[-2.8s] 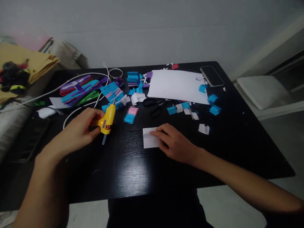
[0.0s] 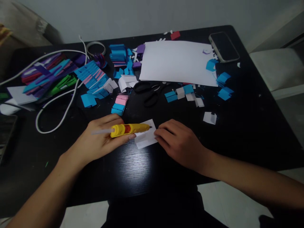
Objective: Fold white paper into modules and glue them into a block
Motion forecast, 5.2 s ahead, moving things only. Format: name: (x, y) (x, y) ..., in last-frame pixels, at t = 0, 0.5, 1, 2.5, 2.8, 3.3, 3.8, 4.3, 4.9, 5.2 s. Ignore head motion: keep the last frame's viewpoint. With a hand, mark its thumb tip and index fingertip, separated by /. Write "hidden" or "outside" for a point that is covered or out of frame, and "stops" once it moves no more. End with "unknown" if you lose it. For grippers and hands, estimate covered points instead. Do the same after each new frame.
yellow hot glue gun: (129, 129) (114, 130) (92, 153) (79, 143) stops
white folded paper block: (145, 135) (145, 135) (145, 135) (143, 132) (143, 132) (143, 133) (144, 135) (145, 134) (152, 134) (152, 134)
pink and blue paper module: (120, 104) (120, 104) (120, 104) (120, 104) (120, 104) (120, 104) (120, 104) (120, 103) (142, 132) (142, 131)
left hand: (132, 135)/(122, 136) (119, 136)/(117, 134) (90, 156)/(98, 144) (151, 158)/(143, 134) (150, 157)/(144, 134) (150, 156)/(144, 134) (154, 169)/(156, 152) (123, 117)/(119, 109) (147, 145)/(144, 132) (144, 144)/(144, 130)
right hand: (159, 134)/(156, 137) (158, 133)/(160, 139) (157, 136)/(149, 133) (155, 140)/(144, 131) (155, 140)/(144, 132) (150, 143)/(144, 133) (151, 140)/(146, 133) (150, 140)/(145, 132) (153, 136)/(148, 133) (154, 135)/(147, 131)

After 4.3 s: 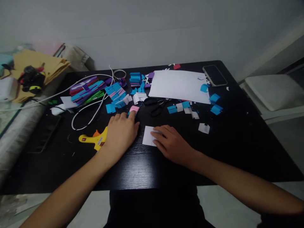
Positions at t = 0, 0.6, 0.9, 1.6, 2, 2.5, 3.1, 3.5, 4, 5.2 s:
yellow hot glue gun: (99, 139) (99, 139) (99, 139) (99, 139) (103, 137) (107, 134) (130, 131) (131, 131) (126, 131) (119, 128)
white folded paper block: (151, 136) (157, 136) (156, 137) (156, 137) (157, 134) (152, 133) (154, 133) (154, 133) (154, 133) (152, 136)
pink and blue paper module: (133, 112) (148, 136) (148, 135) (149, 136) (149, 136) (151, 143) (151, 145) (150, 145) (151, 145) (153, 151)
left hand: (135, 122)/(132, 116) (152, 145)/(150, 135) (150, 144)/(150, 133) (149, 144)/(151, 136) (99, 136)/(105, 124) (102, 138)/(108, 129) (133, 134)/(129, 136) (135, 134)/(129, 136) (129, 136)/(123, 139) (122, 134)/(122, 132)
right hand: (155, 141)/(150, 135) (157, 138)/(153, 135) (157, 137)/(152, 134) (157, 138)/(152, 132) (153, 145)/(147, 131) (153, 152)/(151, 142) (154, 154)/(150, 142) (153, 154)/(150, 142) (153, 155)/(150, 143) (154, 152)/(153, 144)

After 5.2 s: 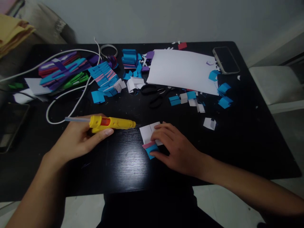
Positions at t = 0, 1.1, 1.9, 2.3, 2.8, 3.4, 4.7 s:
yellow hot glue gun: (109, 123) (130, 142) (117, 140) (102, 117) (104, 123) stops
pink and blue paper module: (151, 149) (169, 144) (169, 143) (168, 135) (165, 138) (160, 144) (146, 133)
left hand: (112, 131)/(112, 128) (129, 148)/(124, 149) (116, 147)/(115, 147) (98, 125)/(100, 117) (98, 128)/(103, 117) (156, 144)/(150, 135) (145, 132)/(136, 133)
right hand: (152, 152)/(151, 143) (170, 149)/(164, 149) (170, 147)/(164, 148) (168, 137)/(166, 136) (162, 136)/(162, 134) (157, 144)/(156, 140) (158, 140)/(152, 138)

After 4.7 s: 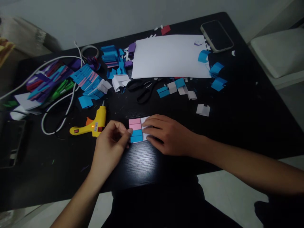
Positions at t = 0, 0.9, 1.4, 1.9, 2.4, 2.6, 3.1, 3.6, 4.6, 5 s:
white folded paper block: (144, 129) (144, 128) (144, 128) (144, 128) (144, 128) (144, 128) (144, 131) (145, 135) (143, 142) (139, 138)
left hand: (134, 130)/(126, 133) (136, 140)/(142, 124) (136, 141)/(143, 125) (136, 142)/(140, 134) (136, 141)/(141, 132) (136, 141)/(141, 132) (134, 138)/(136, 129) (140, 134)/(137, 128) (142, 136)/(140, 136) (139, 134)/(134, 132)
right hand: (149, 136)/(143, 135) (148, 136)/(144, 135) (148, 135)/(143, 134) (148, 136)/(144, 135) (148, 136)/(144, 135) (148, 135)/(143, 134) (147, 128)/(146, 123) (146, 132)/(148, 125) (143, 134)/(141, 130) (144, 134)/(144, 126)

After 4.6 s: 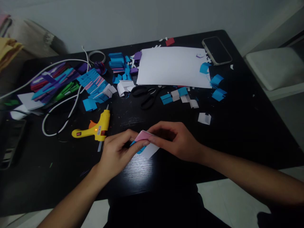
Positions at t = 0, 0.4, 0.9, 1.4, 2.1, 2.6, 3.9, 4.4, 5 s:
yellow hot glue gun: (99, 129) (99, 129) (99, 129) (99, 129) (99, 129) (99, 129) (100, 128) (90, 123) (115, 128)
white folded paper block: (148, 148) (144, 143) (146, 145) (147, 144) (145, 141) (146, 141) (143, 137) (142, 133) (141, 133)
pink and blue paper module: (142, 142) (141, 135) (144, 140) (146, 135) (144, 132) (144, 132) (144, 127) (148, 130) (148, 130)
left hand: (146, 142)/(144, 142) (143, 140)/(138, 137) (142, 145)/(141, 141) (142, 137)/(142, 132) (138, 141)/(141, 133) (139, 146)/(143, 136) (87, 137)/(95, 121) (92, 130)/(93, 121) (118, 133)/(114, 137)

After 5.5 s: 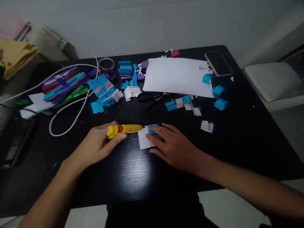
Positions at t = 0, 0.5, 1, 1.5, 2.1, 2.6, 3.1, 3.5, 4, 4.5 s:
yellow hot glue gun: (122, 129) (115, 129) (120, 139) (127, 144) (118, 143) (99, 134) (102, 131) stops
small white folded paper module: (117, 95) (117, 95) (117, 95) (117, 95) (117, 95) (117, 95) (117, 95) (117, 95) (114, 96) (107, 88)
left hand: (125, 135)/(119, 140) (117, 136)/(112, 140) (120, 145)/(117, 147) (127, 150)/(120, 154) (119, 149)/(113, 154) (96, 142)/(102, 134) (92, 134)/(100, 125) (111, 101)/(106, 99) (104, 98)/(102, 98) (103, 93)/(99, 88)
right hand: (151, 148)/(147, 137) (151, 147)/(146, 137) (156, 140)/(146, 135) stops

